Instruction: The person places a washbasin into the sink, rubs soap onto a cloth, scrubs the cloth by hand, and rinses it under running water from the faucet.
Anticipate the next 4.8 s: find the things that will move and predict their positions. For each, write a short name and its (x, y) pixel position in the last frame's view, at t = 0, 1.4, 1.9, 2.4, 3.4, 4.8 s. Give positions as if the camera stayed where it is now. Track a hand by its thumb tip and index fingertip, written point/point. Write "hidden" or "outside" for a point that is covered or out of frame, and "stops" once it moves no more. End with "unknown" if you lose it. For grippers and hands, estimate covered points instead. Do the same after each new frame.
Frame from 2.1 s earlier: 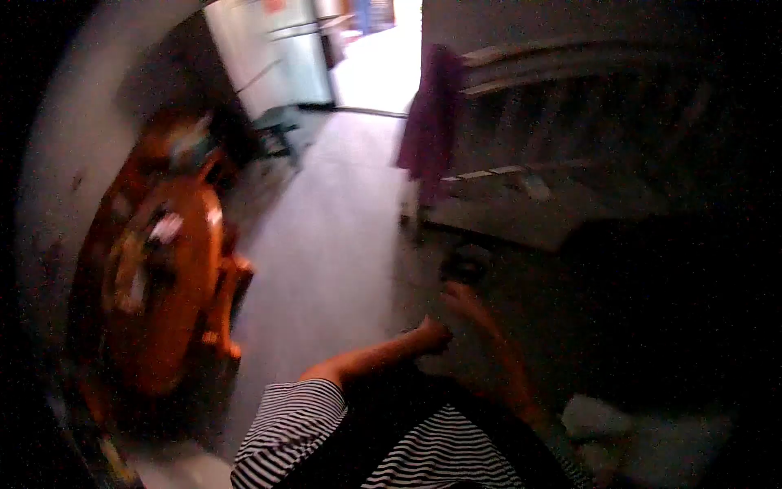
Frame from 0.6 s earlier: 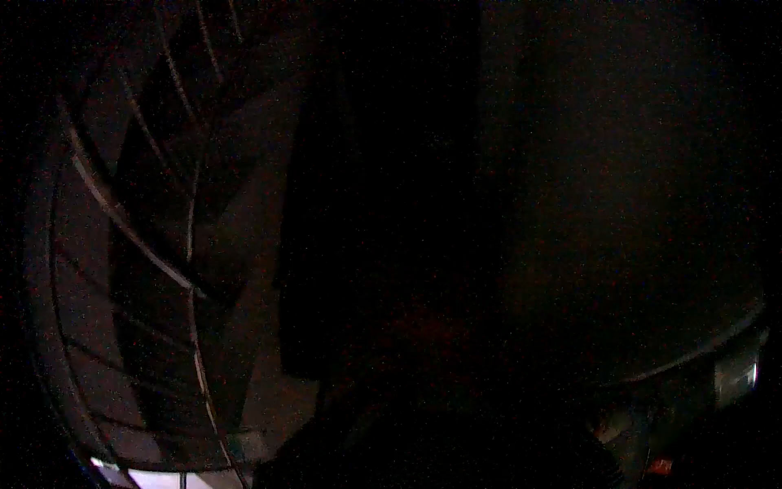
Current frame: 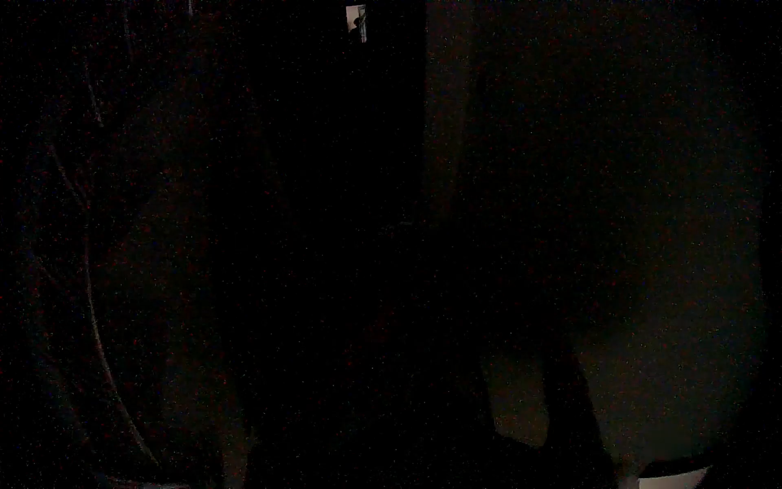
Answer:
black-framed frosted glass door: hidden (359, 242) (441, 228) (518, 242) (518, 242) hidden
left hand: (346, 297)/(324, 288) (394, 431)/(372, 435) (354, 444)/(355, 416) (281, 388)/(286, 377) (323, 206)/(324, 206) (314, 120)/(315, 123)
right hand: (482, 180)/(489, 162) (514, 207)/(517, 187) (470, 364)/(473, 363) (447, 419)/(443, 423) (360, 230)/(358, 234) (360, 138)/(361, 140)

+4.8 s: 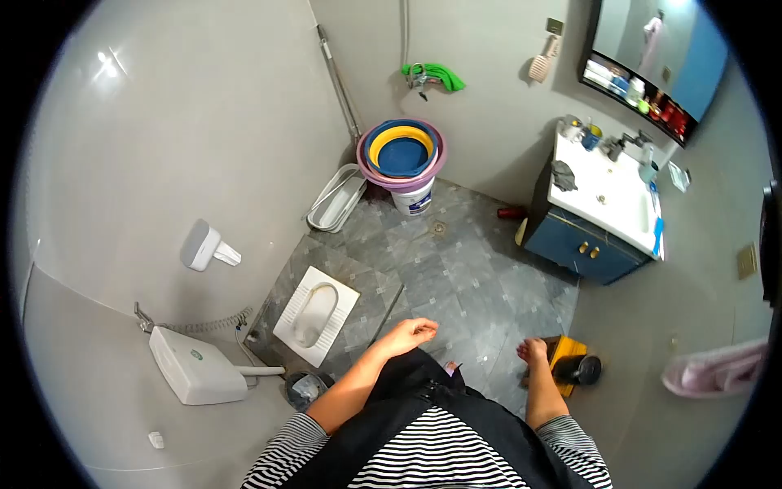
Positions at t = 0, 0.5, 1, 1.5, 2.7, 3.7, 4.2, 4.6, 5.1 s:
blue and yellow collapsible basin: (401, 150) (401, 150) (401, 150) (401, 149) (358, 160) (381, 145) (400, 151) stops
light pink washbasin: hidden hidden hidden hidden (402, 149) (473, 158) (475, 145) (496, 133) (611, 184)
left hand: (433, 334)/(435, 328) (415, 204)/(419, 210) (387, 167)/(391, 174) (395, 151)/(397, 158) (373, 172)/(370, 180) (386, 154)/(385, 161) (399, 162)/(400, 172) (410, 177)/(405, 177) (521, 166)/(523, 160)
right hand: (525, 339)/(523, 340) (467, 222)/(464, 226) (431, 163)/(433, 167) (425, 156)/(430, 158) (431, 147)/(437, 145) (496, 169)/(496, 174) (494, 163)/(494, 166) (520, 161)/(517, 165) (625, 216)/(622, 223)

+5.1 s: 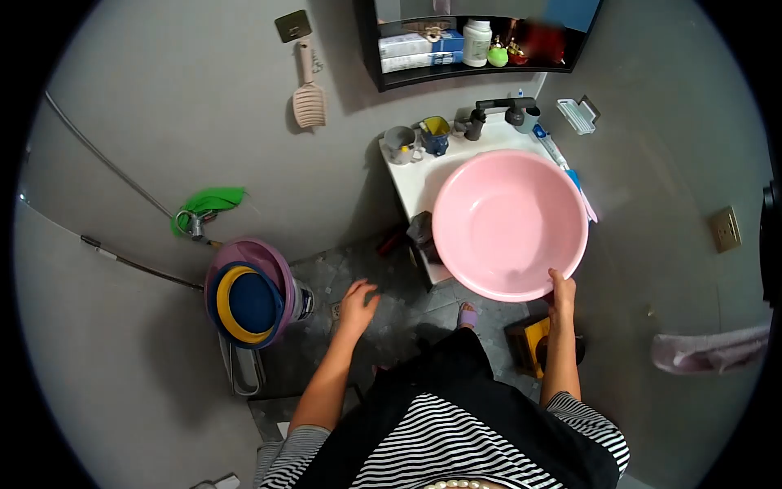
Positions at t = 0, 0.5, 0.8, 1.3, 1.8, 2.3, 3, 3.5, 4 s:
light pink washbasin: (510, 226) (527, 184) (510, 181) stops
gray cloth: (422, 231) (442, 227) (424, 195) (494, 160) (510, 172) (522, 164) (512, 168) (528, 164) (508, 159)
left hand: (377, 299)/(373, 287) (438, 242)/(441, 223) (418, 188)/(411, 182) (469, 143)/(488, 142) (467, 156)/(476, 164) (485, 149)/(483, 147) (499, 129)/(507, 137) (473, 131)/(468, 128) (461, 141)/(458, 141)
right hand: (552, 269)/(549, 270) (570, 208)/(562, 217) (553, 205)/(545, 216) (551, 177)/(548, 175) (554, 166)/(558, 170) (562, 146)/(568, 151) (525, 164)/(517, 156) (534, 141)/(526, 143) (522, 137)/(513, 138)

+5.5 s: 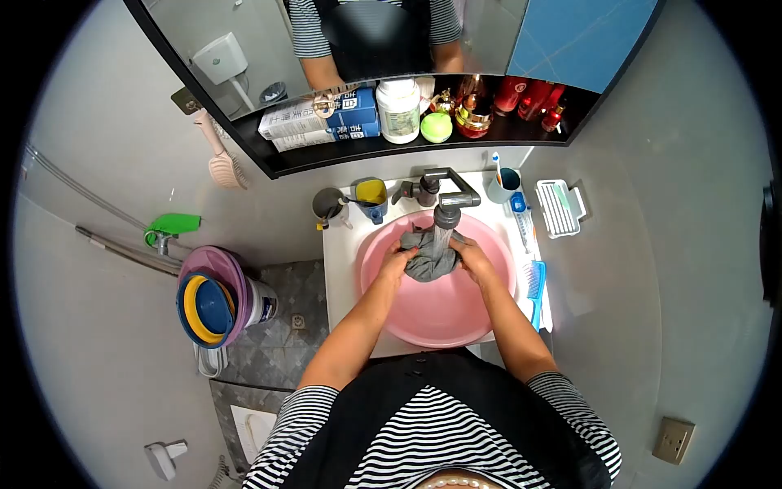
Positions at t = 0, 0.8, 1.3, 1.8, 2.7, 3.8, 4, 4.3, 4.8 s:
gray cloth: (428, 254) (432, 252) (419, 272) (420, 258) (410, 276) (425, 273) (436, 281) (428, 258) (451, 271)
left hand: (418, 247)/(415, 241) (421, 241)/(418, 224) (415, 250)/(437, 255) (424, 251)/(435, 251) (416, 253)/(434, 259) (417, 252)/(434, 256) (434, 258)/(445, 257) (436, 250)/(446, 249) (427, 235)/(417, 227)
right hand: (451, 238)/(444, 239) (448, 245)/(450, 243) (401, 273)/(403, 271) (423, 251)/(433, 246) (402, 282)/(408, 272) (411, 280)/(414, 270) (438, 250)/(443, 249) (434, 251)/(440, 250) (453, 246)/(451, 248)

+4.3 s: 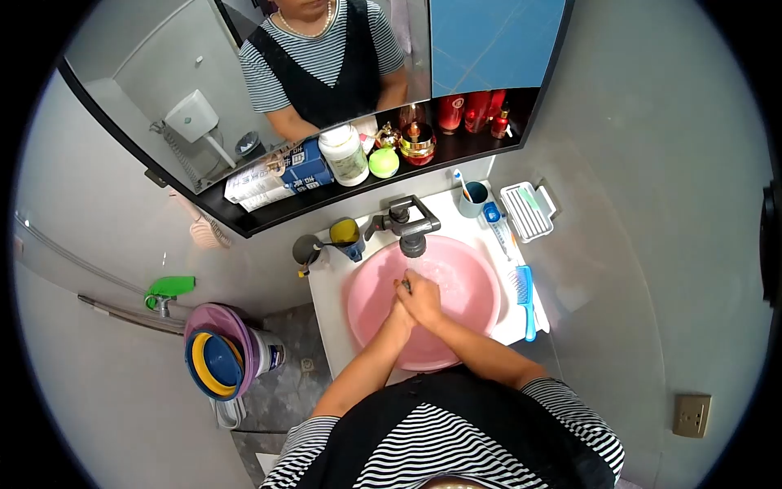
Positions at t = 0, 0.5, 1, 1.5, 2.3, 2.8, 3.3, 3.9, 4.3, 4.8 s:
gray cloth: (407, 286) (434, 294) (426, 291) (408, 285) (424, 299) (435, 307) (421, 302) (429, 303) (432, 307) (426, 303)
left hand: (414, 277)/(424, 274) (404, 264)/(395, 258) (388, 253)/(370, 240) (404, 270)/(413, 274) (414, 281)/(417, 282) (420, 297)/(427, 291) (408, 306)/(413, 292) (423, 307)/(429, 291) (423, 306)/(431, 294) (414, 303)/(423, 291)
right hand: (411, 279)/(417, 277) (431, 269)/(429, 272) (426, 269)/(428, 266) (407, 283)/(410, 279) (430, 280)/(426, 279) (460, 270)/(458, 265) (459, 290)/(456, 285) (472, 276)/(466, 271) (526, 205)/(523, 200) (523, 197)/(522, 184)

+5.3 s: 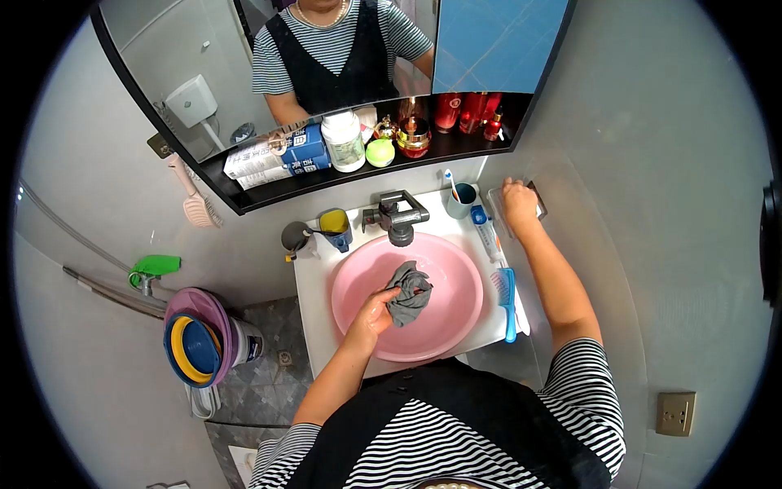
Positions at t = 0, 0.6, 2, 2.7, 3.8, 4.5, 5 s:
gray cloth: (408, 292) (406, 293) (408, 299) (404, 285) (407, 281) (418, 272) (413, 270)
thin green soap bar: hidden (507, 183) (403, 291) (388, 287) (402, 276) (431, 275) (442, 270)
left hand: (398, 289)/(408, 279) (397, 289)/(406, 280) (398, 284)/(405, 277) (388, 283)/(392, 281) (394, 283)/(393, 271) (405, 284)/(396, 272) (384, 279)/(386, 275)
right hand: (512, 194)/(511, 185) (508, 191)/(509, 183) (406, 279)/(408, 277) (416, 265)/(422, 266) (409, 269)/(413, 258) (427, 260)/(430, 254) (437, 257)/(442, 248)

